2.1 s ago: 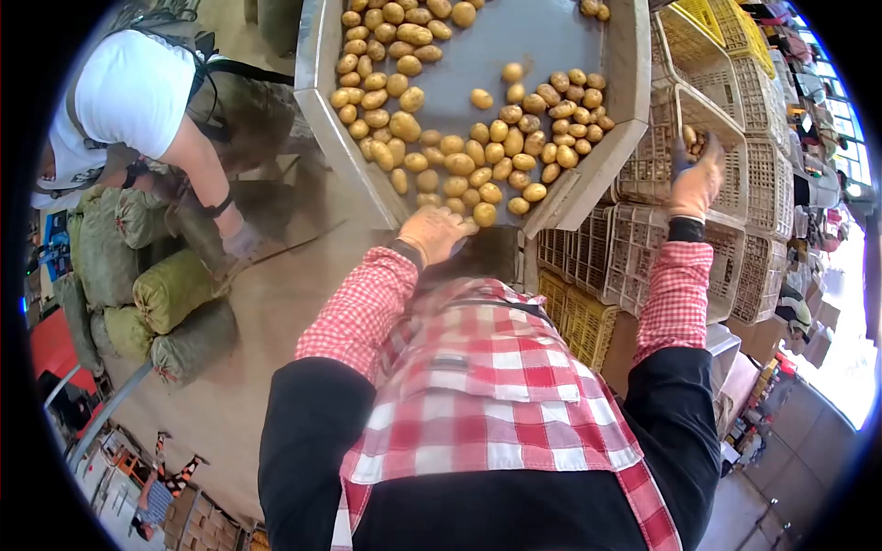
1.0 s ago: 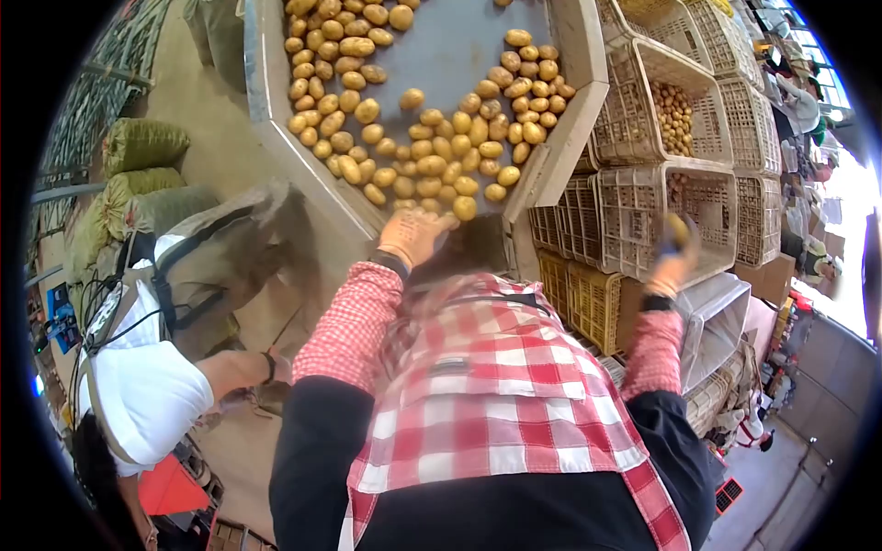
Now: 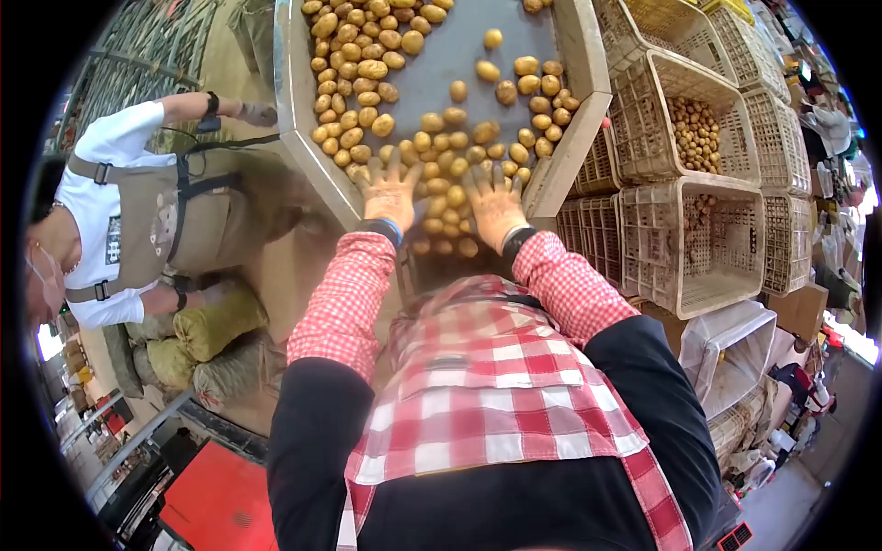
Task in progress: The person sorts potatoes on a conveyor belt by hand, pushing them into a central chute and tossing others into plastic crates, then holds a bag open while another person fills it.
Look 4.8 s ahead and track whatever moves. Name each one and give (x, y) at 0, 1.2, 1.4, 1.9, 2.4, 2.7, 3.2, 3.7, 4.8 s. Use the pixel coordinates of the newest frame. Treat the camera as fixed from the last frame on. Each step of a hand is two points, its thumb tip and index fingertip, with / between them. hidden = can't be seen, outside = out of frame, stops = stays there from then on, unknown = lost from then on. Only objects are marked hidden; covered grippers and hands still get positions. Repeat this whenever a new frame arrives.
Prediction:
left hand: (419, 201)/(415, 160) (445, 226)/(448, 194) (446, 245)/(458, 221) (448, 218)/(445, 184) (445, 217)/(447, 190) (448, 249)/(459, 232) (448, 257)/(456, 243) (447, 257)/(461, 239) (448, 239)/(460, 216)
right hand: (480, 205)/(469, 173) (487, 175)/(482, 150) (475, 222)/(467, 197) (480, 212)/(465, 177) (510, 203)/(496, 180) (487, 200)/(480, 167) (420, 183)/(413, 173) (590, 138)/(596, 128) (522, 135)/(524, 130)

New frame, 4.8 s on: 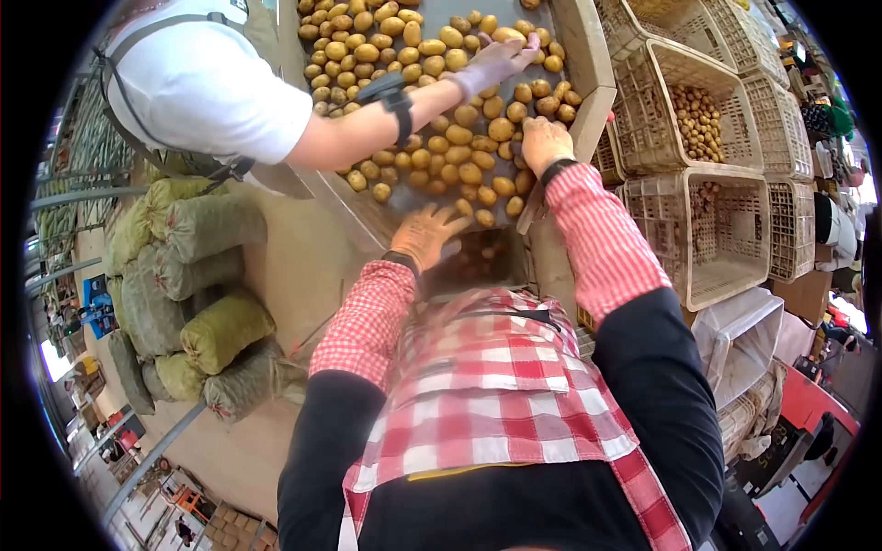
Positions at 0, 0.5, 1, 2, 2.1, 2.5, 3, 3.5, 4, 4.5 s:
right hand: (526, 133)/(528, 128) (628, 182)/(638, 157) (487, 192)/(475, 170) (509, 135)/(504, 114) (497, 137)/(484, 120) (487, 158)/(474, 142) (541, 121)/(519, 87) (496, 109)/(484, 91) (652, 93)/(656, 72) (477, 84)/(472, 70)

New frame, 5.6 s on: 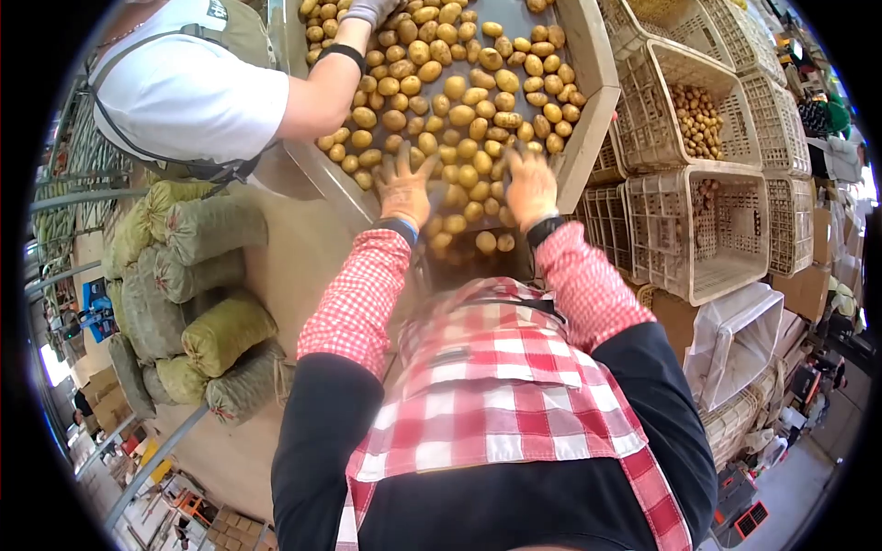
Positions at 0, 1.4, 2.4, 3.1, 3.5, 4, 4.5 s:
left hand: (438, 186)/(432, 151) (459, 240)/(467, 229) (463, 235)/(468, 213) (464, 236)/(463, 223) (457, 230)/(456, 214) (464, 233)/(461, 225) (463, 233)/(460, 226)
right hand: (510, 173)/(503, 153) (461, 193)/(435, 175) (502, 149)/(489, 127) (434, 134)/(422, 119) (401, 172)/(394, 155) (519, 98)/(508, 84) (510, 173)/(510, 147)

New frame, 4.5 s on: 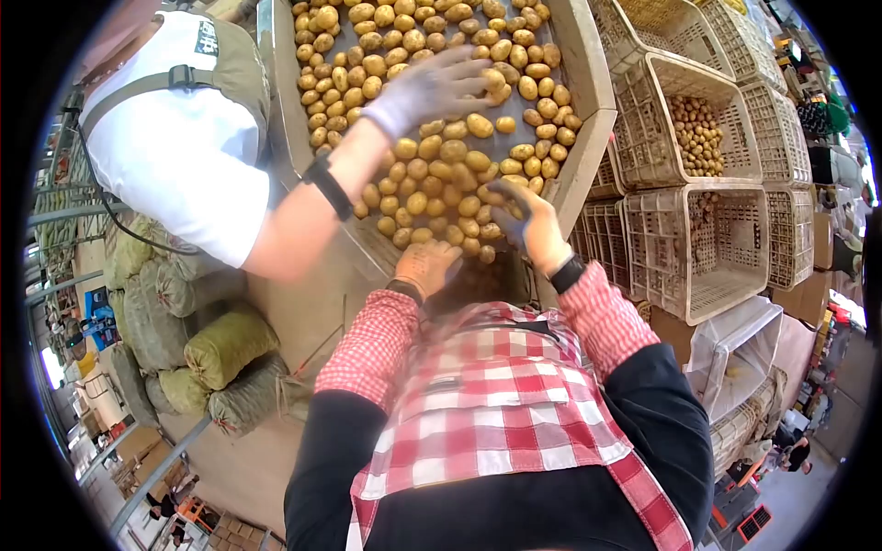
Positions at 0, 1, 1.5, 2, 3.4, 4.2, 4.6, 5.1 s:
left hand: (458, 260)/(455, 253) (450, 233)/(445, 196) (460, 262)/(460, 252) (460, 266)/(460, 255) (453, 253)/(455, 229) (453, 260)/(454, 248) (449, 239)/(445, 212) (458, 272)/(467, 255)
right hand: (502, 205)/(502, 178) (501, 200)/(485, 176) (503, 108)/(484, 84) (528, 167)/(515, 142) (543, 177)/(525, 162) (481, 189)/(472, 176) (482, 222)/(465, 190) (503, 205)/(497, 196)

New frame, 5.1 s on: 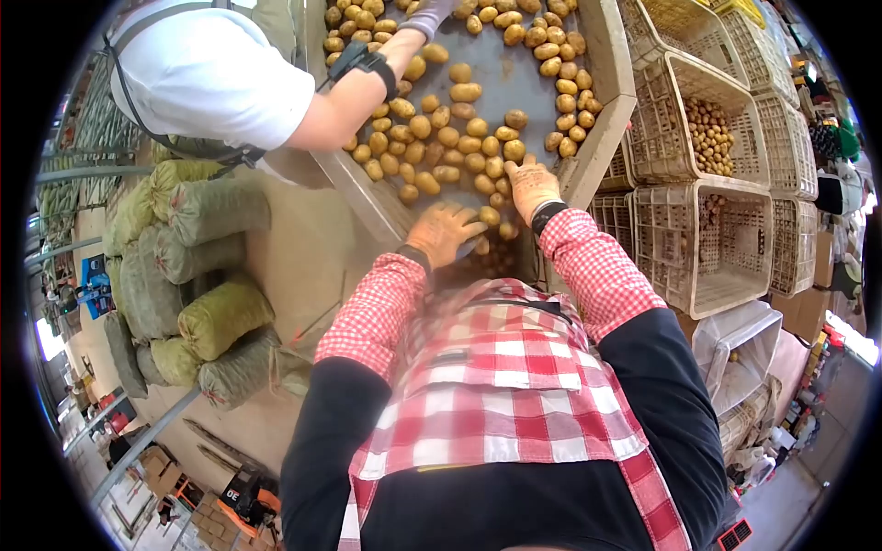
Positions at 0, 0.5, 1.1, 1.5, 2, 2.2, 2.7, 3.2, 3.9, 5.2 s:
oval yellow potato: hidden hidden hidden (475, 114) (708, 241) hidden hidden hidden hidden hidden
left hand: (470, 242)/(480, 227) (472, 236)/(480, 213) (463, 206)/(453, 168) (471, 235)/(477, 213) (468, 229)/(480, 210) (463, 227)/(479, 209) (464, 223)/(461, 195) (461, 238)/(458, 226) (468, 241)/(478, 223) (468, 224)/(473, 198)
right hand: (519, 179)/(514, 171) (671, 130)/(689, 130) (497, 207)/(486, 175) (478, 148)/(463, 123) (701, 241)/(718, 230) (744, 337)/(761, 334) (481, 190)/(468, 175) (431, 191)/(420, 183) (678, 144)/(679, 131) (503, 195)/(496, 164)

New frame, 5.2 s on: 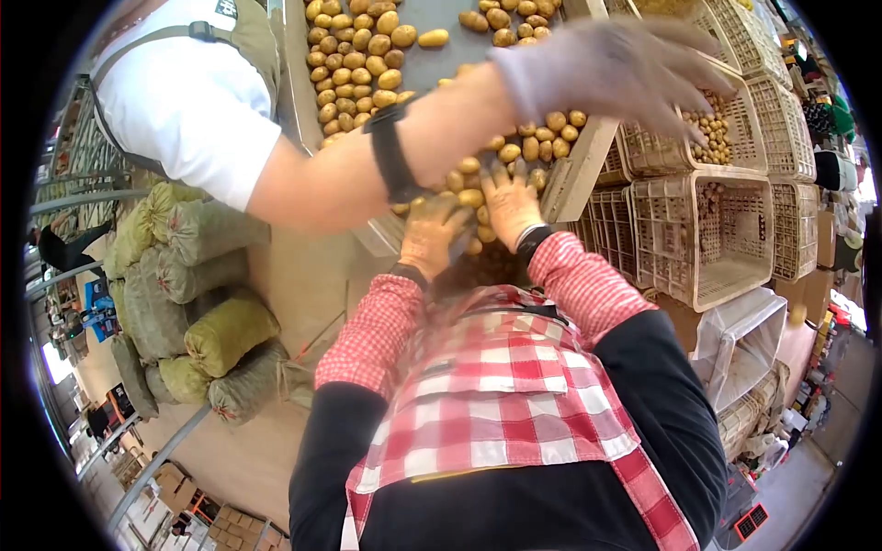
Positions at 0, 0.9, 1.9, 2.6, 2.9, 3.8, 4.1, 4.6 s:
left hand: (464, 232)/(467, 206) (470, 240)/(468, 225) (461, 217)/(453, 185) (462, 237)/(468, 224) (471, 231)/(472, 213) (464, 239)/(465, 226) stops
right hand: (498, 200)/(488, 169) (679, 183)/(691, 176) (501, 204)/(483, 169) (427, 131)/(413, 124) (375, 148)/(366, 139) (670, 115)/(694, 94) (512, 156)/(489, 124) (498, 121)/(478, 97)

